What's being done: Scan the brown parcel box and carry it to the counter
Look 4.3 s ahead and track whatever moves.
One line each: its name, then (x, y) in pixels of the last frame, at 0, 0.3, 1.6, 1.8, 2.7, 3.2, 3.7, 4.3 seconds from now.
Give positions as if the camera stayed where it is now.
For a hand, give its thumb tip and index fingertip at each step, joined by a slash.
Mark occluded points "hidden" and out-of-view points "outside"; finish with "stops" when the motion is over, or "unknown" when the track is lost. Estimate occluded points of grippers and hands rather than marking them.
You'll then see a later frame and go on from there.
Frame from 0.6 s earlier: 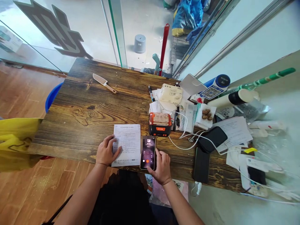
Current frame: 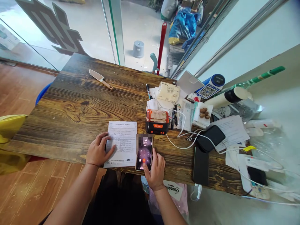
right hand: (145, 164)/(154, 148) (143, 165)/(146, 151) (144, 164)/(144, 152) (145, 163)/(148, 151) (143, 154)/(146, 141) (140, 148)/(144, 135) (139, 148)/(142, 137) (144, 149)/(148, 137)

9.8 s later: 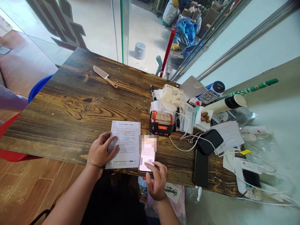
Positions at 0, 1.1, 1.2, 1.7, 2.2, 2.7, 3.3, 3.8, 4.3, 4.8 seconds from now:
right hand: (149, 173)/(146, 165) (150, 151)/(152, 140) (148, 151)/(151, 139) (153, 162)/(155, 151) (149, 173)/(151, 160) (152, 159)/(154, 148) (155, 156)/(157, 145) (159, 157)/(159, 145) (157, 157)/(157, 144) (143, 150)/(144, 139)

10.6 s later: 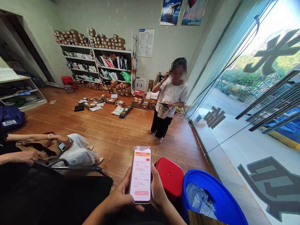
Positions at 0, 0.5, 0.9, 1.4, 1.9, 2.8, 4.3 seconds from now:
smartphone with lit screen: (142, 175) (140, 173) (138, 171) (140, 172) (140, 173) (139, 172) (152, 155)
left hand: (135, 203)/(135, 162) (130, 194)/(132, 161) (129, 189)/(131, 159) (130, 192)/(133, 160) (129, 192)/(133, 161) (130, 192)/(133, 160) (145, 169)/(142, 149)
right hand: (151, 163)/(138, 166) (141, 171)/(142, 161) (143, 169)/(141, 160) (140, 171)/(140, 162) (142, 170)/(139, 165) (142, 175)/(140, 160) (153, 156)/(152, 148)

